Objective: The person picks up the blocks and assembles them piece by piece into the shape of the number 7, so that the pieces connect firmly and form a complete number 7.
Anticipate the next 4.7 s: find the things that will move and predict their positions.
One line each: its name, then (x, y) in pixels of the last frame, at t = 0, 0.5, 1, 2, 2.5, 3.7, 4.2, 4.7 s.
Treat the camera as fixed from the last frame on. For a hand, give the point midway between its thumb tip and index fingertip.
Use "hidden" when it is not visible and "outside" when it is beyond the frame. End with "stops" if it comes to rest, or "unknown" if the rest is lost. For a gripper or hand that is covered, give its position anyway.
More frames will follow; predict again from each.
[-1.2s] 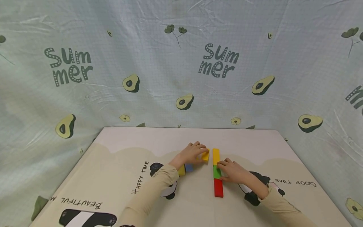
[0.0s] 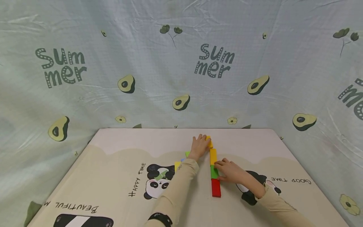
right hand: (214, 174) (214, 174) (214, 174) (213, 175) (213, 174) (213, 152) stops

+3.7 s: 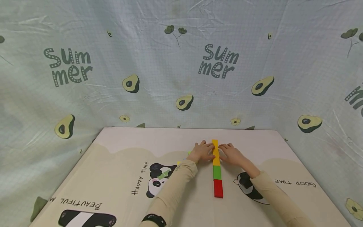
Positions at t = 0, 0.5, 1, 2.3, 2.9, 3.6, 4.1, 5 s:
small bright yellow square block: hidden hidden (194, 160) (194, 160) (195, 163) (196, 163) (195, 164) (200, 152)
left hand: (212, 151) (212, 151) (203, 147) (192, 162) (193, 162) (195, 164) (194, 164) (199, 154)

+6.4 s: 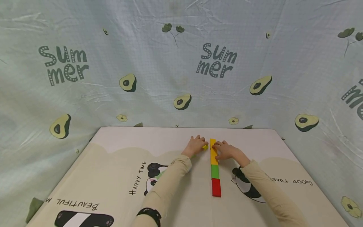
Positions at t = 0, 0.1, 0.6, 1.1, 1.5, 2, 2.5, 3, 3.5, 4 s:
small bright yellow square block: (205, 148) (205, 147) (204, 146) (204, 146) (204, 146) (204, 146) (203, 146) (204, 144) (208, 137) (211, 135)
left hand: (204, 147) (205, 148) (210, 169) (212, 173) stops
right hand: (211, 153) (212, 153) (212, 153) (210, 151) (203, 147) (200, 148) (200, 148) (200, 146) (205, 137) (208, 136)

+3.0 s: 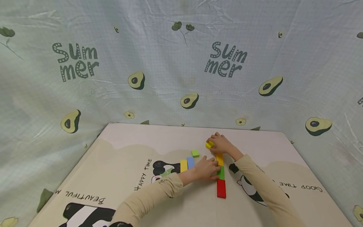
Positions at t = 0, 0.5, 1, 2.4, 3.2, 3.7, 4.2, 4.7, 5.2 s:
small bright yellow square block: (210, 144) (215, 137) (218, 135) stops
left hand: (217, 174) (217, 174) (217, 174) (217, 174) (217, 174) (217, 174) (217, 174) (217, 172) (208, 163)
right hand: (207, 146) (212, 137) (215, 136) (218, 138) (218, 139) (219, 138) (215, 143) stops

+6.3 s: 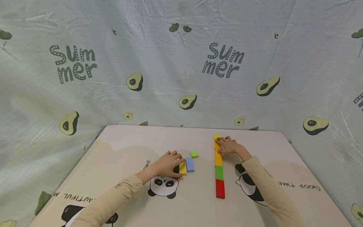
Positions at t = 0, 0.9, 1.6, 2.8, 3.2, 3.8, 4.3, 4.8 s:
pale yellow rectangular block: (183, 168) (182, 170) (181, 171) (193, 152) (201, 145) (209, 144) (209, 146) (208, 147)
left hand: (182, 168) (180, 171) (179, 168) (189, 152) (198, 145) (204, 143) (204, 145) (203, 150)

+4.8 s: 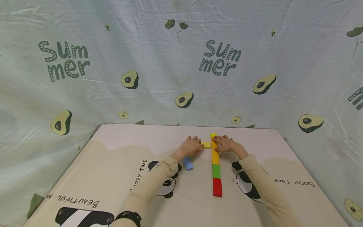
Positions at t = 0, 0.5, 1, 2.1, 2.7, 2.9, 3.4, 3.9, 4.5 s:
pale yellow rectangular block: (205, 146) (205, 144) (205, 139) stops
left hand: (200, 149) (199, 150) (201, 145) (203, 142) (202, 142) (201, 142) (198, 143) (190, 147) (185, 160)

